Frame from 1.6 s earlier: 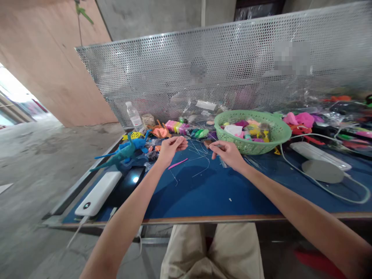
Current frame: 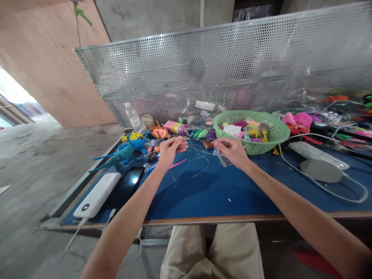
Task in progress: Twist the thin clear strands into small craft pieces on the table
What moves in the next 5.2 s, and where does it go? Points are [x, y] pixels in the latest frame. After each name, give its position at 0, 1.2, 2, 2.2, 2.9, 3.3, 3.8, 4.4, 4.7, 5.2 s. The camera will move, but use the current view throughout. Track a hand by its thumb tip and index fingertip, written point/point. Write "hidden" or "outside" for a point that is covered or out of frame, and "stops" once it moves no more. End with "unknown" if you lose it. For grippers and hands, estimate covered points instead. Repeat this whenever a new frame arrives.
thin clear strand: [200, 152] [198, 171] [198, 181] [198, 180] [199, 180] [199, 178] [199, 179] [200, 179] [200, 178] [199, 173]
left hand: [182, 137]/[184, 139] [186, 155]/[183, 155] [199, 165]/[201, 171] [200, 164]/[199, 171] [199, 164]/[197, 168] [196, 161]/[193, 164] [201, 160]/[197, 166] [199, 161]/[193, 166] [194, 160]/[189, 165] [193, 156]/[186, 164]
right hand: [214, 143]/[212, 145] [217, 143]/[211, 148] [203, 163]/[201, 166] [202, 165]/[201, 167] [201, 164]/[202, 166] [202, 160]/[203, 162] [201, 161]/[201, 165] [207, 157]/[211, 164] [207, 159]/[213, 164] [211, 154]/[213, 160]

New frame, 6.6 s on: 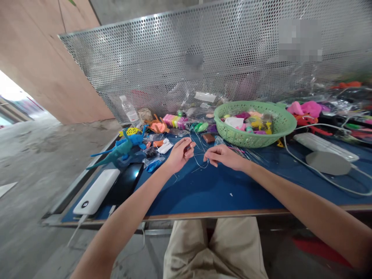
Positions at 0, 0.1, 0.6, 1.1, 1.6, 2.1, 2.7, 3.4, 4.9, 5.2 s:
thin clear strand: [199, 161] [199, 161] [202, 156] [204, 159] [198, 161] [201, 154] [200, 150] [200, 150] [198, 156] [194, 159]
left hand: [194, 140]/[190, 144] [194, 140]/[190, 144] [197, 140]/[201, 149] [198, 150]/[196, 144] [205, 156]/[208, 155] [197, 149]/[206, 138] [196, 140]/[195, 139] [196, 140]/[197, 138] [202, 146]/[202, 144] [203, 147]/[203, 145]
right hand: [205, 154]/[205, 163] [205, 152]/[206, 160] [208, 148]/[209, 156] [208, 153]/[215, 162] [209, 153]/[209, 160] [211, 142]/[207, 145] [209, 142]/[205, 145] [207, 144]/[204, 148] [206, 146]/[206, 151] [205, 148]/[206, 151]

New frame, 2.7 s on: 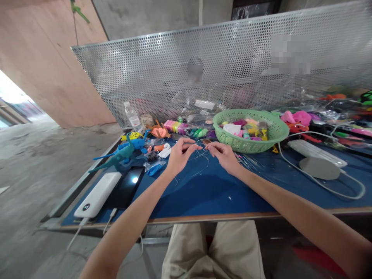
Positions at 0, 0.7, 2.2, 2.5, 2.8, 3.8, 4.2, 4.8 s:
thin clear strand: [201, 154] [201, 154] [199, 160] [195, 163] [196, 163] [194, 161] [198, 159] [199, 160]
left hand: [197, 145]/[196, 144] [197, 144]/[198, 143] [203, 150]/[202, 149] [203, 151]/[203, 150] [203, 150]/[204, 149] [201, 152]/[199, 151] [199, 152]/[197, 153] [199, 156]/[198, 154]
right hand: [209, 147]/[205, 150] [207, 148]/[204, 152] [206, 151]/[206, 155] [205, 152]/[206, 155] [206, 152]/[206, 155] [201, 158]/[201, 161] [205, 153]/[202, 153] [203, 155]/[204, 159]

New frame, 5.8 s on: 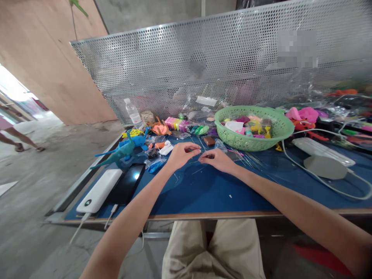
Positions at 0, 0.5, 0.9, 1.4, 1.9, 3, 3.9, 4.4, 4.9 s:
thin clear strand: [199, 153] [200, 157] [201, 156] [201, 155] [202, 153] [200, 157] [198, 158] [202, 160] [202, 160]
right hand: [201, 160]/[200, 163] [200, 160]/[199, 162] [200, 157]/[202, 162] [200, 159]/[200, 163] [200, 157]/[201, 161] [202, 166]/[201, 145] [201, 167]/[200, 153] [204, 154]/[205, 154] [205, 153]/[204, 153]

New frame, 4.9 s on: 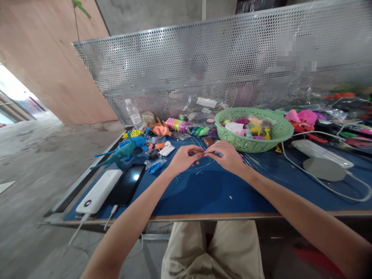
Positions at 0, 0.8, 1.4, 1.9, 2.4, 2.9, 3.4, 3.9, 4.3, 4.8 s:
right hand: [205, 154]/[205, 154] [206, 155]/[203, 155] [206, 155]/[205, 156] [205, 155]/[206, 157] [205, 156]/[204, 158] [205, 156]/[203, 158] [205, 154]/[205, 159] stops

